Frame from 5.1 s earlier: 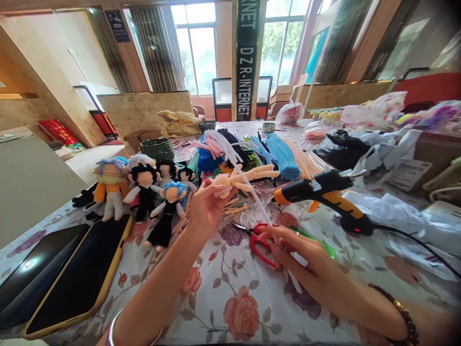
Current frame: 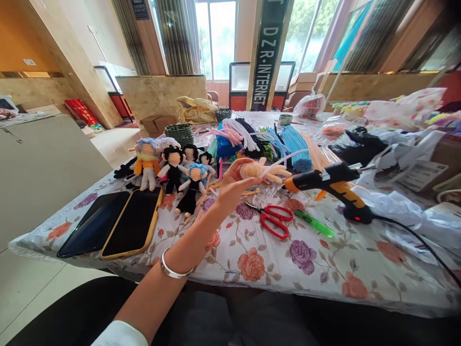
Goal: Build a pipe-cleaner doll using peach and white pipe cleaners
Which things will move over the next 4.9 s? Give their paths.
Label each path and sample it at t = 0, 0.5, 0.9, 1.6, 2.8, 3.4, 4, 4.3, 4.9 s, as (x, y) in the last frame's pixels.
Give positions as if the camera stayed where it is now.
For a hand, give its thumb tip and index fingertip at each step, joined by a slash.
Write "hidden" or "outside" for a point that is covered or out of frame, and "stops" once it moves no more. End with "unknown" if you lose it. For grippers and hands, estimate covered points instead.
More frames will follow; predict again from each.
peach pipe-cleaner doll body: (258, 172) (260, 173) (256, 170) (266, 170) (269, 171) (269, 170) (269, 167) (269, 165) (264, 163)
white pipe cleaner: (279, 161) (284, 163) (281, 160) (300, 160) (314, 159) (311, 164) (314, 155) (317, 153) (300, 160)
left hand: (265, 179)/(253, 162) (266, 180)/(254, 157) (261, 176)/(250, 153) (269, 183)/(266, 154) (277, 186)/(270, 160) (268, 172)/(265, 155) (268, 173)/(265, 154) (267, 172)/(263, 152) (261, 164)/(259, 157)

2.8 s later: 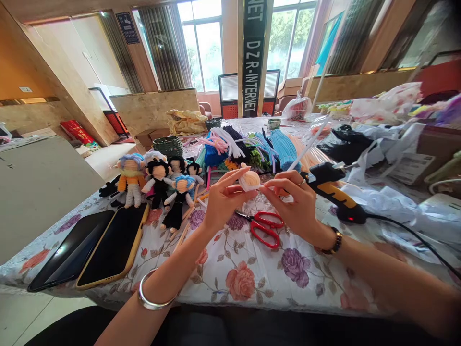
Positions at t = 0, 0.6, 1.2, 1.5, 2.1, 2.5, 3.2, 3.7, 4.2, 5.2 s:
peach pipe-cleaner doll body: (251, 180) (250, 178) (250, 176) (249, 174) (244, 172) (243, 170) (248, 175) (250, 177) (251, 177) (253, 179)
white pipe cleaner: (294, 164) (292, 169) (293, 160) (295, 158) (280, 167) (273, 161) (293, 152) (311, 160) (330, 163) (322, 180)
left hand: (260, 195)/(251, 168) (249, 181)/(246, 163) (248, 182)/(246, 162) (247, 181)/(244, 160) (240, 174)/(240, 166) (239, 174)/(239, 165) (243, 181)/(240, 169) stops
right hand: (264, 189)/(266, 189) (265, 186)/(261, 184) (267, 180)/(265, 180) (265, 178)/(263, 179) (261, 174)/(263, 176) (259, 171)/(261, 176) (261, 175)/(263, 175) (264, 175)/(269, 178) (270, 173)/(268, 174) (266, 179)/(269, 183)

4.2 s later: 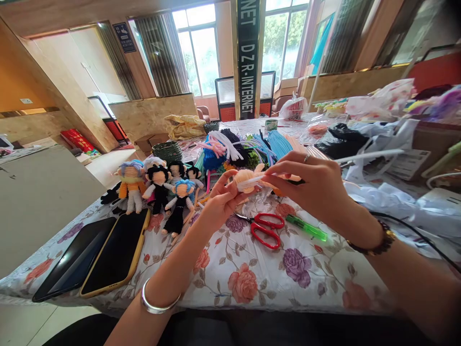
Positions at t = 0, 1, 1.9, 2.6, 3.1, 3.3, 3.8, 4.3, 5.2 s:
peach pipe-cleaner doll body: (249, 180) (251, 182) (251, 182) (251, 180) (252, 176) (244, 176) (200, 173) (188, 189) (194, 195)
white pipe cleaner: (324, 163) (318, 181) (323, 182) (337, 180) (340, 181) (342, 186) (350, 191) (351, 192) (340, 170)
left hand: (241, 185)/(237, 174) (242, 187)/(238, 174) (242, 188)/(238, 174) (246, 186)/(240, 177) (251, 195)/(246, 186) (247, 189)/(241, 181) (204, 177)/(189, 182) (194, 192)/(183, 186) (248, 193)/(249, 192)
right hand: (266, 175)/(265, 176) (264, 181)/(266, 185) (264, 183)/(267, 186) (265, 182)/(268, 182) (263, 180)/(268, 190) (263, 179)/(268, 185) (266, 198)/(271, 203) (267, 201)/(273, 207) (265, 197)/(259, 201)

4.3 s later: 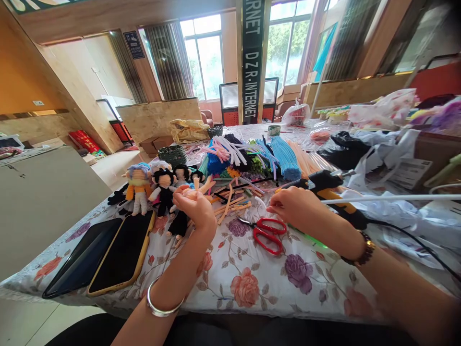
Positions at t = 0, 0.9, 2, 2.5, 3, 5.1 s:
peach pipe-cleaner doll body: (193, 192) (199, 199) (196, 201) stops
white pipe cleaner: (353, 200) (342, 179) (277, 141) (262, 144) (278, 155) (274, 168)
red-handled scissors: (263, 231) (263, 231) (258, 225) (259, 221) (261, 217) hidden
left hand: (199, 196)/(188, 189) (252, 198)/(253, 198) (232, 187)/(233, 187) (230, 187)/(231, 188) (235, 188)/(237, 189) (228, 195)/(233, 194)
right hand: (270, 207)/(276, 213) (268, 202)/(263, 206) (259, 225)/(272, 236) unknown

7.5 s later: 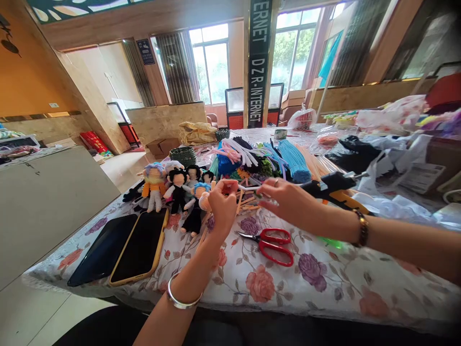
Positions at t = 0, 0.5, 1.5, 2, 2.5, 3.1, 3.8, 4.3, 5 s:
white pipe cleaner: (270, 187) (294, 177) (302, 162) (281, 164) (277, 154) (264, 171) (267, 169) (270, 174) (272, 178)
red-handled scissors: (268, 243) (268, 243) (268, 243) (268, 243) (268, 243) (269, 246) (284, 230) (271, 213) (266, 209)
left hand: (236, 185)/(237, 184) (236, 184)/(238, 184) (248, 187)/(248, 187) (250, 188)/(250, 189) (249, 193)/(253, 193) (243, 192)/(246, 193) stops
right hand: (261, 202)/(258, 198) (260, 187)/(257, 187) (260, 183)/(259, 186) (261, 178)/(256, 183) (266, 176)/(260, 184) (271, 247)/(273, 243) (274, 228)/(287, 239) (260, 210)/(273, 223) (256, 206)/(267, 218)

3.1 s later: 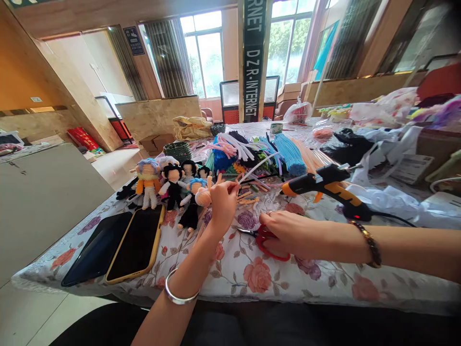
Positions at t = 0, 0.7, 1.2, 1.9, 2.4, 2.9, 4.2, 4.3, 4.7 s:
white pipe cleaner: (259, 164) (262, 163) (265, 168) (267, 172) stops
red-handled scissors: (265, 238) (279, 223) (267, 206) (262, 202) stops
right hand: (268, 240)/(269, 235) (270, 221)/(282, 231) (256, 203)/(269, 216) (252, 200)/(263, 212) (252, 200)/(263, 213) (256, 206)/(267, 212) (259, 208)/(270, 199) (258, 209)/(271, 200) (257, 210)/(267, 206)

